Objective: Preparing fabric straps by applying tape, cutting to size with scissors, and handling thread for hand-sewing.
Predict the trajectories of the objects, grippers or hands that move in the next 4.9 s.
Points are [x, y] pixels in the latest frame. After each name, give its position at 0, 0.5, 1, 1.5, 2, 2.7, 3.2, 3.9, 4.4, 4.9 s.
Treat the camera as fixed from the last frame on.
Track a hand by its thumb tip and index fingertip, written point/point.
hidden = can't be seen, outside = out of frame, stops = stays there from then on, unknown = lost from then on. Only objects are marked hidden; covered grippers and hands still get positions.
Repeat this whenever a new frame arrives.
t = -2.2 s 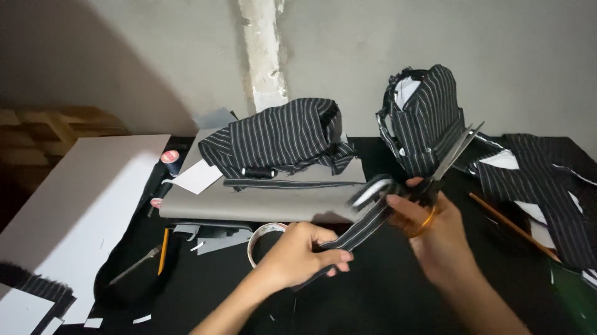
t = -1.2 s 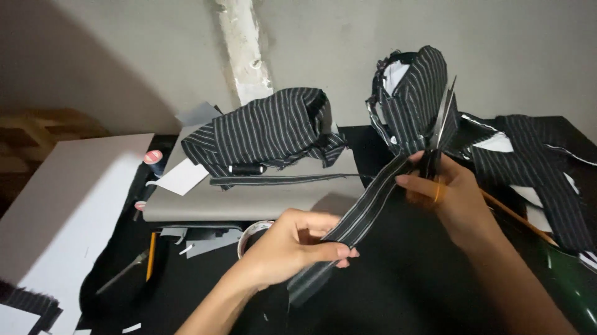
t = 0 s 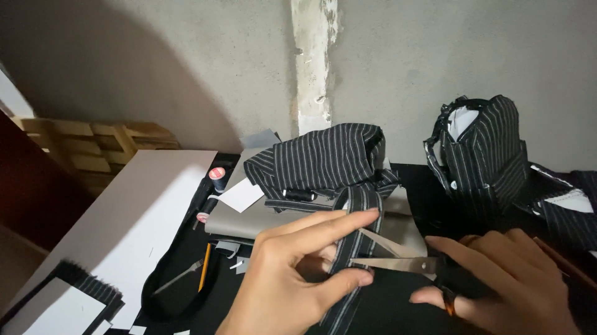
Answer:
scissors with orange and black handles: [425, 266] [424, 270] [426, 267] [432, 265] [530, 257] [513, 296] stops
wide pinstriped fabric strap: [354, 244] [357, 246] [359, 246] [359, 248] [371, 261] [444, 315] stops
sewing needle: outside outside outside outside outside outside outside [338, 329] [390, 317] [427, 295]
left hand: [373, 275]/[376, 210] [374, 277]/[376, 206] [374, 278]/[377, 205] [375, 278]/[377, 206] [388, 257]/[391, 217] [355, 291]/[354, 284] outside [290, 229]/[288, 236] [244, 207]/[239, 220] [209, 221]/[217, 205]
right hand: [414, 292]/[433, 242] [421, 294]/[431, 244] [448, 278]/[437, 247] [464, 275]/[444, 243] [540, 281]/[545, 252] [540, 306]/[529, 288] outside/[354, 330] outside/[337, 333] [405, 317]/[390, 327] [450, 306]/[432, 307]

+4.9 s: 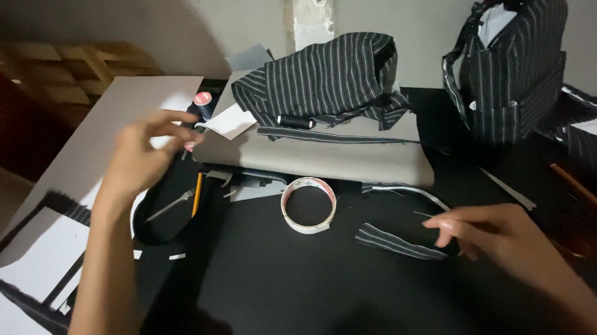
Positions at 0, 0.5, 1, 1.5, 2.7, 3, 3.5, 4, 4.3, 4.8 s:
sewing needle: [425, 216] [412, 273] [423, 272] hidden [417, 262] [430, 248] [437, 222] [431, 206] [392, 150] [375, 168]
left hand: [189, 139]/[197, 121] [392, 295]/[404, 260] [415, 288]/[423, 311] [261, 189]/[275, 189] [404, 262]/[404, 263] [352, 199]/[352, 206] [161, 151]/[167, 115] [289, 164]/[303, 131] [364, 202]/[363, 175] [361, 197]/[363, 174]
right hand: [449, 224]/[429, 227] [430, 289]/[413, 280] [420, 284]/[409, 281] [530, 191]/[521, 187] [422, 258]/[414, 260] [425, 249]/[420, 256] [432, 226]/[418, 235] [441, 203]/[426, 209] [396, 157]/[388, 152] [376, 164]/[374, 161]

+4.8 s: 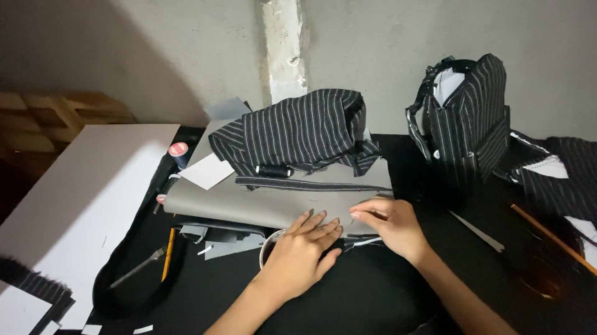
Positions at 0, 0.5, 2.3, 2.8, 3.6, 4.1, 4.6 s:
black thread spool: [273, 170] [273, 170] [273, 170] [271, 170] [345, 200] [362, 243] [365, 243]
left hand: [340, 252]/[341, 227] [339, 252]/[340, 228] [146, 194]/[150, 183] [263, 174]/[252, 166] [321, 215]/[315, 206] [378, 266]/[377, 223] [338, 221]/[346, 230]

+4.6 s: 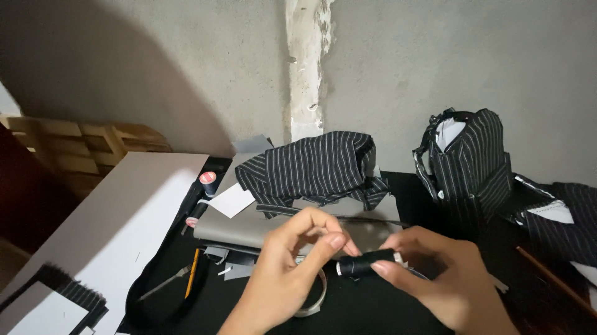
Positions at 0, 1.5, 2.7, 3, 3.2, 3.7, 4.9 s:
left hand: [343, 236]/[349, 244] [333, 224]/[338, 231] [362, 224]/[371, 216] [386, 261]/[404, 241] [395, 267]/[404, 260] [384, 244]/[390, 253] [419, 285]/[415, 278]
right hand: [378, 268]/[381, 257] [370, 255]/[360, 257] [394, 252]/[376, 262] [390, 270]/[382, 290] [389, 280]/[384, 302] [390, 267]/[389, 265] [425, 272]/[417, 251]

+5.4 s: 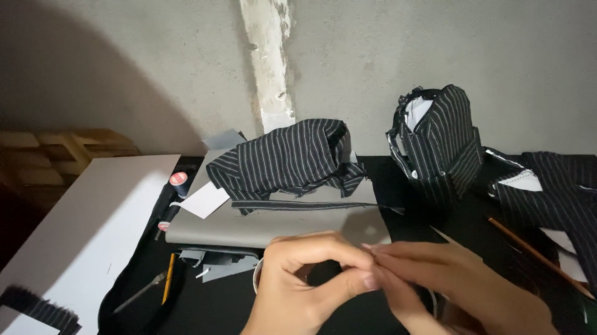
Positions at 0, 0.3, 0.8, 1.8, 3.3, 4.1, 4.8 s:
sewing needle: [376, 263] [377, 264] [379, 269] [382, 274] [326, 231] [214, 165] [330, 209]
left hand: [382, 272]/[375, 271] [383, 272]/[375, 272] [384, 273]/[373, 282] [387, 275]/[377, 286] [320, 234]/[323, 227] [210, 163]/[216, 164] [324, 211]/[325, 209]
right hand: [429, 318]/[385, 259] outside/[380, 261] outside/[376, 265] outside/[377, 264] [448, 189]/[442, 196] [345, 260]/[349, 270] [361, 232]/[346, 213]

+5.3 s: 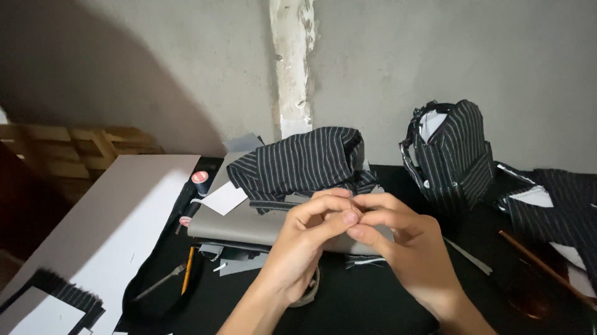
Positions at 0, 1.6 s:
sewing needle: [357, 213] [326, 217]
left hand: [354, 214]/[358, 214] [322, 214]/[326, 217]

